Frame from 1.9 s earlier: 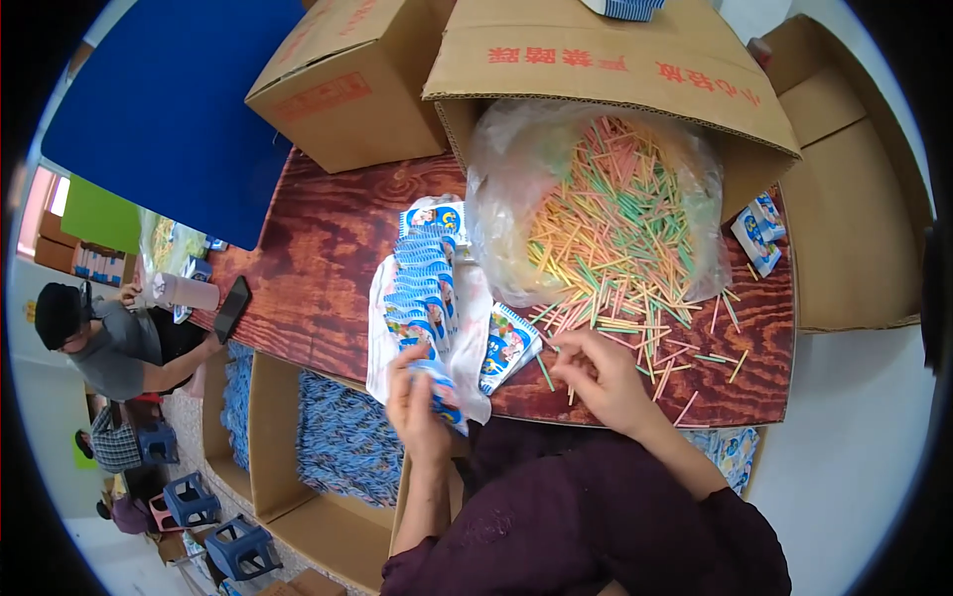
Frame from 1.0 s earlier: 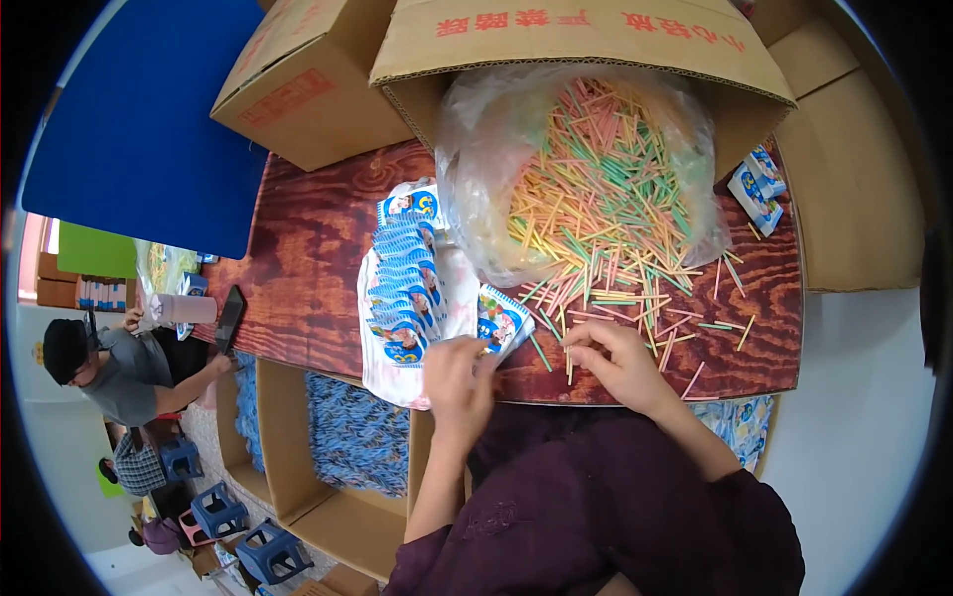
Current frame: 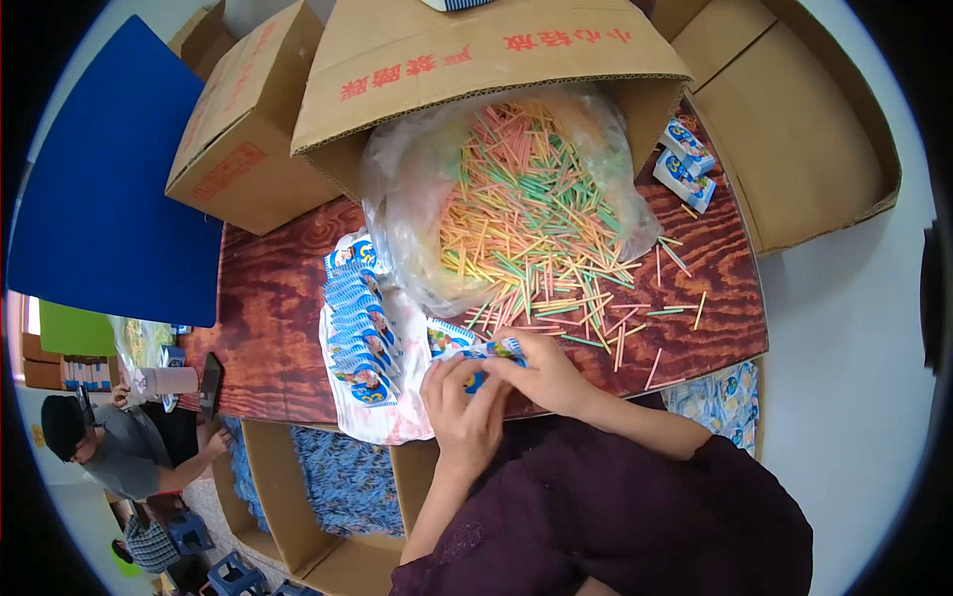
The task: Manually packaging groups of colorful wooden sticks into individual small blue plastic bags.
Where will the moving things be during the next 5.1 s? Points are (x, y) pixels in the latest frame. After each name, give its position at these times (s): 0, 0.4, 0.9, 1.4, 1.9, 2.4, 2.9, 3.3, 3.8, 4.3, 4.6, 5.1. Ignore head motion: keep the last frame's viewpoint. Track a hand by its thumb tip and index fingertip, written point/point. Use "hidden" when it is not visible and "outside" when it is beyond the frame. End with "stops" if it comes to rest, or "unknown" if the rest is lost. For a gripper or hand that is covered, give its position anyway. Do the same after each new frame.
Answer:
small blue printed plastic bag: (487, 362) (506, 376) (500, 342) (482, 344) (476, 345) (472, 342) (526, 300) (465, 312) (454, 329) (457, 330) (506, 314) (547, 303)
bunch of green and yellow sticks: hidden hidden hidden (523, 157) (528, 130) (541, 236) (542, 303) (542, 354) (550, 371) (543, 310) (541, 315) (545, 335)
left hand: (493, 390)/(490, 376) (492, 379)/(487, 380) (490, 365)/(489, 369) (467, 362)/(466, 366) (463, 365)/(466, 367) (464, 364)/(467, 364) (508, 323)/(515, 318) (452, 335)/(457, 331) (442, 354)/(448, 349) (445, 356)/(448, 352) (486, 335)/(490, 329) (529, 324)/(526, 317)
right hand: (491, 365)/(489, 358) (507, 365)/(526, 359) (521, 225)/(528, 218) (507, 173)/(514, 172) (518, 155)/(520, 157) (520, 244)/(518, 245) (502, 337)/(506, 339) (512, 369)/(522, 365) (524, 382)/(530, 373) (526, 316)/(523, 312) (520, 322)/(518, 330) (520, 336)/(511, 326)

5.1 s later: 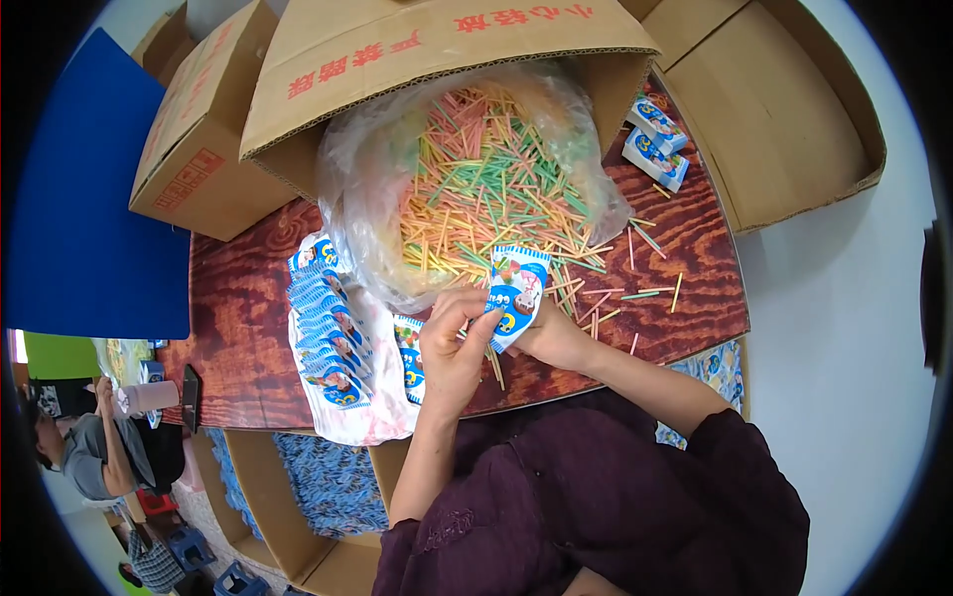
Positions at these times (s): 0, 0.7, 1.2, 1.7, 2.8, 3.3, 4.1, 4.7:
small blue printed plastic bag: (515, 294) (437, 300) (477, 347) (495, 360) (503, 365) (491, 373) (484, 372) (495, 377)
bunch of green and yellow sticks: (516, 326) (523, 352) (515, 288) (531, 318) (503, 360) hidden hidden hidden
left hand: (497, 316)/(494, 309) (430, 322)/(433, 318) (457, 373)/(452, 363) (483, 368)/(475, 361) (484, 363)/(490, 341) (466, 370)/(476, 348) (464, 374)/(474, 353) (472, 374)/(482, 352)
right hand: (489, 329)/(480, 319) (495, 364)/(498, 353) (516, 287)/(506, 305) (504, 332)/(508, 328) (494, 398)/(465, 325) (536, 277)/(534, 265) (542, 269)/(544, 264) (551, 271)/(543, 264)

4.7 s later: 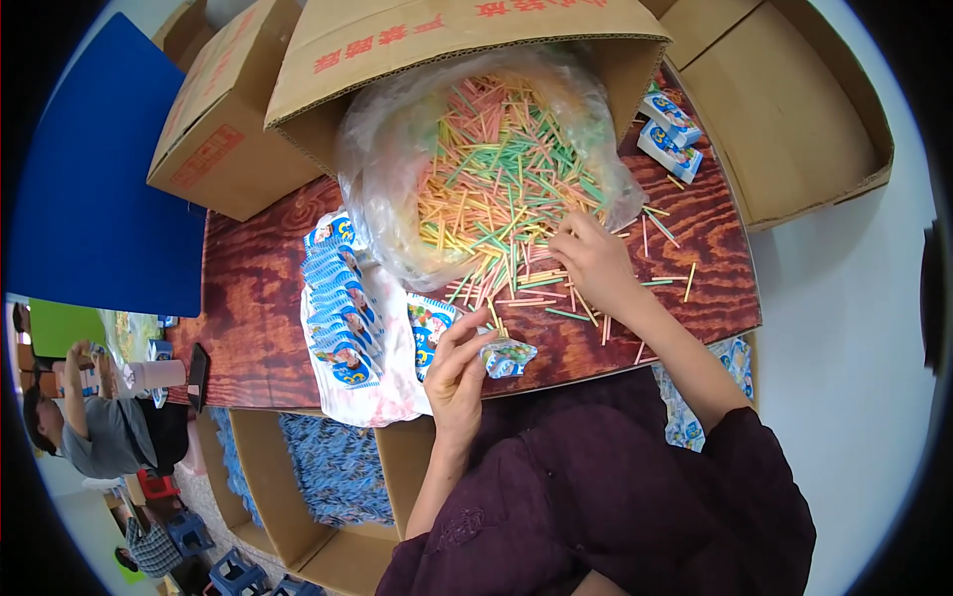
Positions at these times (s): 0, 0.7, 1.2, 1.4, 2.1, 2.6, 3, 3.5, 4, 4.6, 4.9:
small blue printed plastic bag: (506, 358) (506, 355) (507, 347) (512, 351) (509, 355) (327, 390) (345, 372) stops
small blue printed plastic bag: (432, 328) (432, 328) (432, 328) (432, 328) (432, 328) (432, 328) (432, 328) (433, 326) (492, 352) (502, 340) (475, 329)
a few pink sticks: (558, 238) (504, 327) (514, 341) (522, 348) hidden hidden hidden hidden hidden hidden hidden
left hand: (483, 354)/(494, 332) (488, 356)/(495, 336) (489, 355)/(490, 331) (507, 363)/(503, 337) (518, 378)/(480, 317) (325, 384)/(335, 378) (422, 361)/(397, 345) (426, 350)/(422, 351) (492, 372)/(495, 359) (484, 351)/(481, 356) (459, 346)/(460, 344)
right hand: (565, 255)/(557, 248) (528, 351)/(525, 339) (532, 348)/(515, 324) (530, 355)/(507, 326) (523, 339)/(521, 333) (496, 372)/(487, 362) (506, 364)/(499, 357) (529, 363)/(524, 356) (501, 343)/(502, 341) (508, 321)/(524, 319) (505, 200)/(508, 186)

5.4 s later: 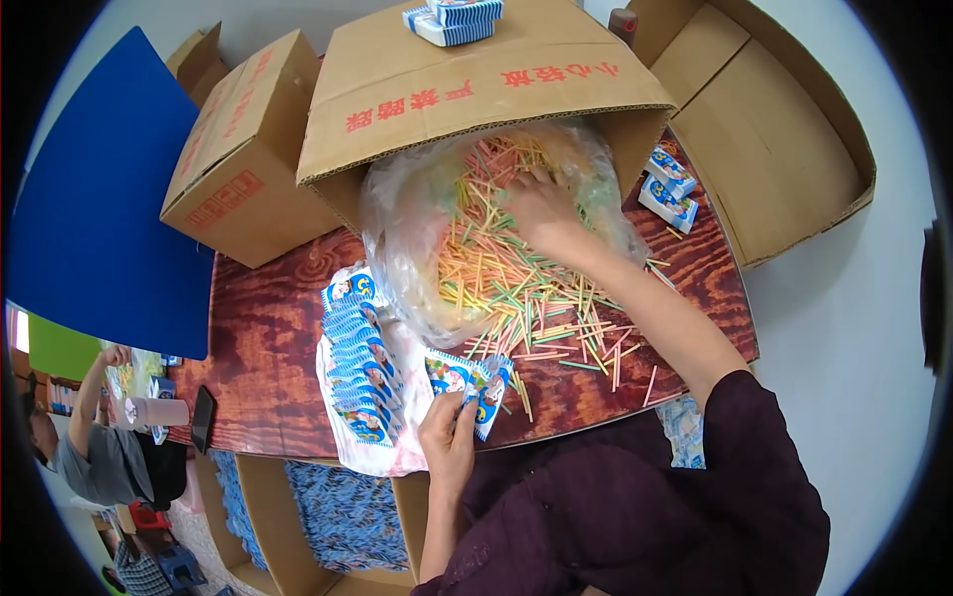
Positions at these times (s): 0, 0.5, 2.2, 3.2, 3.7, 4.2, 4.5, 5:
small blue printed plastic bag: (490, 390) (488, 389) (461, 362) (535, 409) (540, 412) (536, 401) (528, 405) (379, 451)
bunch of mostly green sticks: (520, 185) (540, 187) (546, 380) (575, 341) (565, 361) (541, 394) (527, 400) hidden
left hand: (470, 405)/(469, 402) (468, 404)/(469, 404) (455, 380)/(465, 371) (512, 418)/(513, 409) (518, 421)/(522, 410) (510, 409)/(513, 394) (515, 420)/(513, 395) (372, 440)/(376, 427)
right hand: (511, 205)/(506, 188) (522, 175)/(518, 185) (511, 396)/(518, 393) (577, 284)/(553, 314) (560, 299)/(533, 339) (526, 421)/(499, 381) (549, 413)/(517, 380) (533, 434)/(513, 411)

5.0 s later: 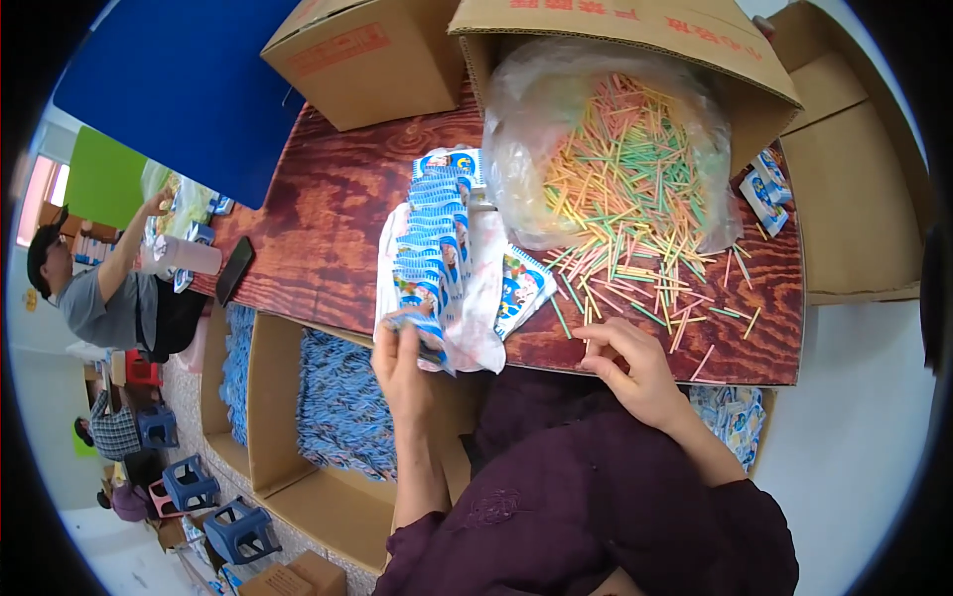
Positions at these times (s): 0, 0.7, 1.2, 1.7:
small blue printed plastic bag: (421, 337) (413, 312) stops
left hand: (417, 324)/(425, 312) (505, 309)/(508, 297) (496, 298)/(493, 298) (516, 354)/(519, 351)
right hand: (589, 364)/(579, 332) (605, 313)/(596, 309) (597, 316)/(595, 311) (583, 333)/(578, 335)

